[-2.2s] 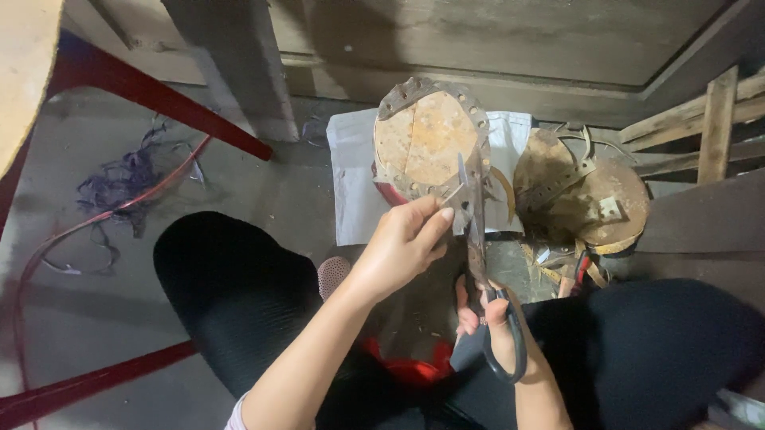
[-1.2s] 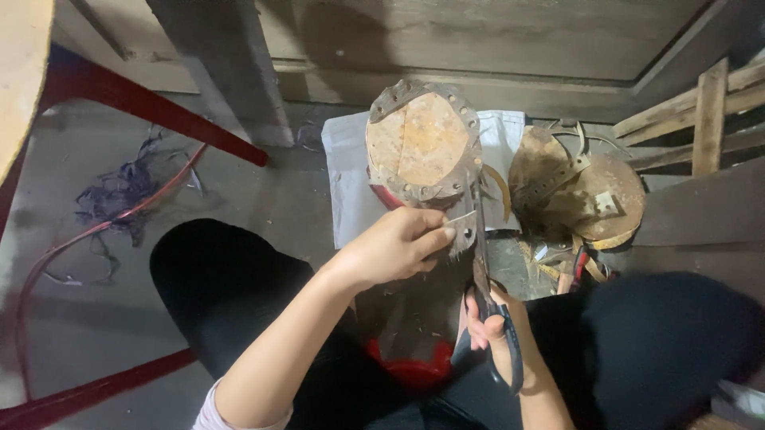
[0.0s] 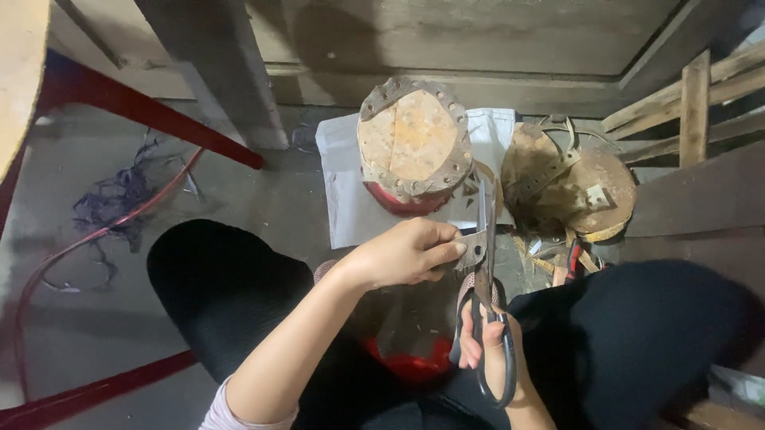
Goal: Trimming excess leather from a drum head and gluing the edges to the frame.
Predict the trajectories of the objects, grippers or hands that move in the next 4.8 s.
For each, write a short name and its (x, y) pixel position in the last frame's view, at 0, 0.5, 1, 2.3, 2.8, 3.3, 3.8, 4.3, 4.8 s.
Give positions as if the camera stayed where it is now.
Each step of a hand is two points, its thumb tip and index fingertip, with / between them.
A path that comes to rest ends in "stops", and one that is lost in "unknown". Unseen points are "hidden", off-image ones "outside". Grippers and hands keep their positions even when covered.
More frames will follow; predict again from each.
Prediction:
large black-handled scissors: (484, 284) (539, 258) (486, 234) (471, 236) (468, 234) stops
perforated leather strip: (471, 250) (393, 201) (400, 211) (371, 150) stops
left hand: (451, 258)/(444, 270) (398, 205)/(409, 198) (389, 225)/(373, 217) (361, 155)/(359, 143) (361, 155)/(353, 132) (362, 154)/(353, 128) (359, 151)/(354, 124) (363, 153)/(357, 127) (363, 155)/(352, 116)
right hand: (499, 325)/(465, 334) (519, 283)/(506, 312) (450, 269)/(452, 286) (456, 264)/(451, 292) (452, 263)/(448, 289) stops

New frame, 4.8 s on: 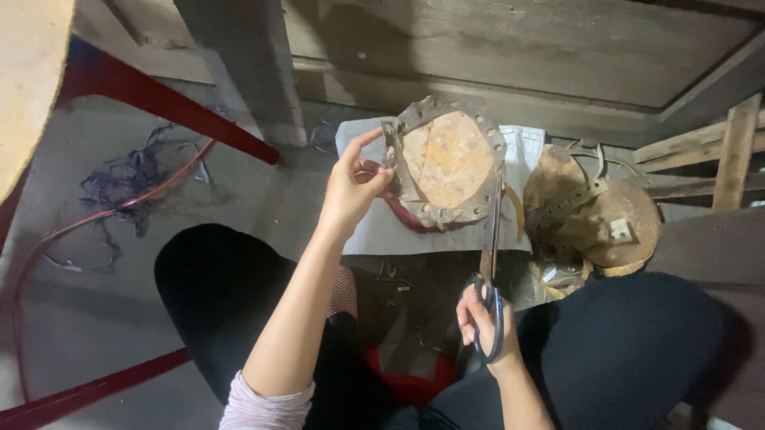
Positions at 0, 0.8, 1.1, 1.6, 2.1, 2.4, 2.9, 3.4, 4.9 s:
large black-handled scissors: (488, 264) (485, 281) (493, 301) (490, 305) (491, 301) (491, 307) (484, 306) stops
perforated leather strip: (398, 162) (439, 196) (443, 207) (452, 235) (459, 240) (458, 240) (447, 232) (434, 212) (432, 225)
left hand: (390, 171)/(382, 129) (416, 198)/(427, 164) (415, 198)/(414, 168) (421, 222)/(425, 183) (430, 231)/(433, 192) (430, 231)/(432, 190) (428, 219)/(409, 168) (446, 235)/(409, 209) (454, 242)/(452, 253)
right hand: (470, 297)/(463, 317) (501, 326)/(462, 317) (518, 360)/(470, 335) (519, 367)/(468, 330) (522, 365)/(462, 327) (520, 376)/(474, 352) (501, 365)/(472, 356) (490, 364)/(466, 354) (492, 360)/(465, 352)

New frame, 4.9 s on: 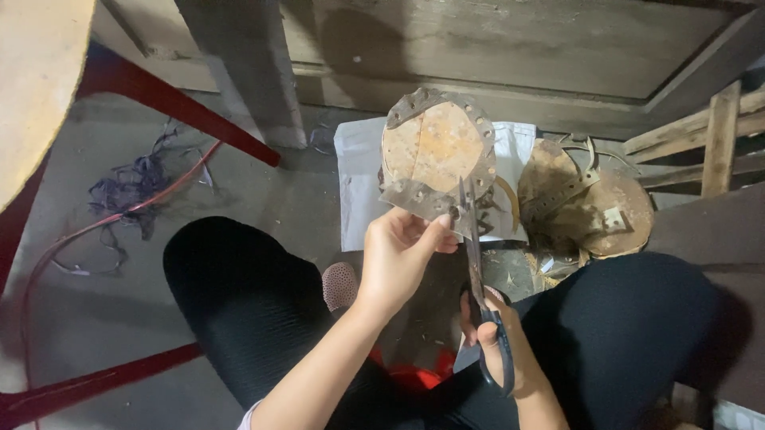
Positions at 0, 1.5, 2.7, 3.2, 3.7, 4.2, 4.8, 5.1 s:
large black-handled scissors: (476, 277) (563, 302) (507, 240) (524, 235) (518, 232) (512, 226) (511, 222) (507, 220)
perforated leather strip: (424, 202) (556, 220) (460, 273) (399, 157) stops
left hand: (446, 216)/(444, 228) (564, 250)/(540, 250) (453, 256)/(450, 257) (387, 149)/(382, 158) (385, 145)/(381, 156) (385, 143)/(380, 157) stops
right hand: (486, 327)/(462, 329) (593, 346)/(538, 348) (472, 284)/(478, 292) (493, 269)/(487, 283) (491, 265)/(483, 277) (486, 258)/(478, 271) stops

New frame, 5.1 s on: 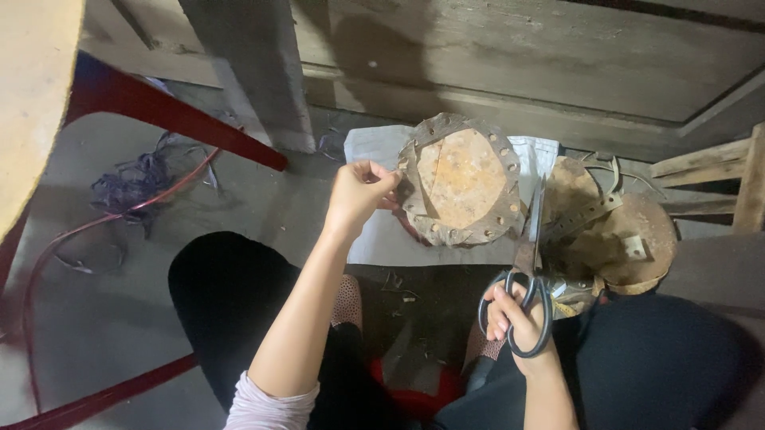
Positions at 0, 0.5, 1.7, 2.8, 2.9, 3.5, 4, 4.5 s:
large black-handled scissors: (525, 257) (527, 269) (478, 286) (439, 255) (437, 253) (460, 263) (468, 287) (473, 312)
perforated leather strip: (411, 183) (410, 182) (413, 185) (410, 180) (409, 178) (411, 182) (403, 181) (422, 203)
left hand: (399, 174)/(388, 186) (396, 172)/(380, 178) (399, 173)/(393, 184) (406, 176)/(395, 181) (406, 176)/(394, 181) (403, 179)/(394, 187) (395, 174)/(387, 185) (419, 216)/(414, 218)
right hand: (495, 291)/(486, 301) (496, 301)/(486, 312) (488, 313)/(466, 344) (464, 263)/(432, 314) (463, 264)/(431, 315) (487, 281)/(452, 326) (489, 316)/(446, 338) (493, 364)/(454, 352)

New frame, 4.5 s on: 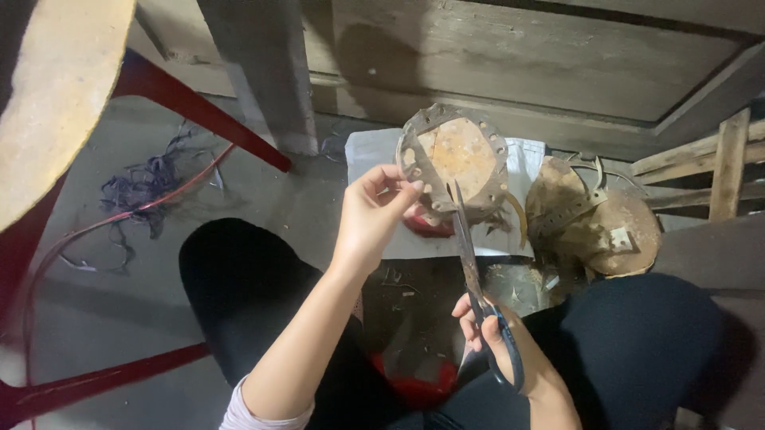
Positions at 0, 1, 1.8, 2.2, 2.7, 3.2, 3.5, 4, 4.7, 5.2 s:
perforated leather strip: (422, 171) (439, 183) (443, 186) (444, 187) (448, 188) (444, 189) (446, 189) (403, 165) stops
left hand: (419, 183)/(415, 185) (440, 208)/(436, 195) (438, 211)/(431, 196) (439, 213)/(435, 203) (447, 218)/(436, 231) (444, 222)/(438, 245) (443, 224)/(427, 249) (396, 174)/(392, 199) stops
right hand: (491, 318)/(454, 319) (497, 327)/(456, 322) (496, 327)/(453, 326) (500, 336)/(461, 337) (499, 337)/(465, 335) (505, 340)/(456, 328) (504, 338)/(456, 330) (504, 314)/(459, 323) (502, 308)/(461, 320) (502, 306)/(461, 321)

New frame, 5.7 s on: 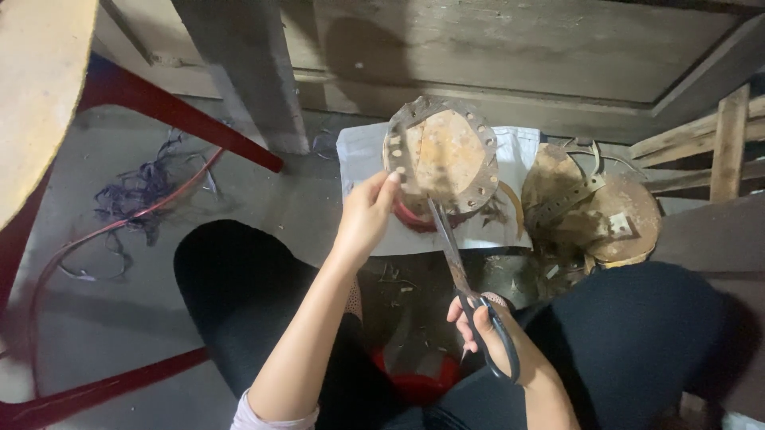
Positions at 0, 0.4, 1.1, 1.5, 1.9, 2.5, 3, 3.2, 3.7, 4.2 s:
large black-handled scissors: (458, 275) (465, 279) (469, 293) (462, 293) (458, 293) (453, 288) stops
perforated leather strip: (400, 160) (437, 178) (445, 184) (436, 187) (430, 187) (430, 192) (430, 193) (431, 195) (436, 201) (422, 208)
left hand: (396, 174)/(392, 205) (426, 207)/(429, 235) (432, 217)/(420, 248) (428, 220)/(414, 248) (424, 221)/(415, 248) (424, 225)/(421, 254) (425, 226)/(421, 255) (427, 229)/(422, 258) (430, 233)/(423, 263) (410, 210)/(408, 240)
right hand: (482, 308)/(452, 327) (496, 327)/(451, 327) (488, 343)/(462, 342) (490, 346)/(448, 340) (478, 344)/(449, 346) (475, 335)/(438, 339) (469, 329)/(438, 338) (476, 331)/(438, 340) (475, 329)/(440, 341) (463, 337)/(452, 349)

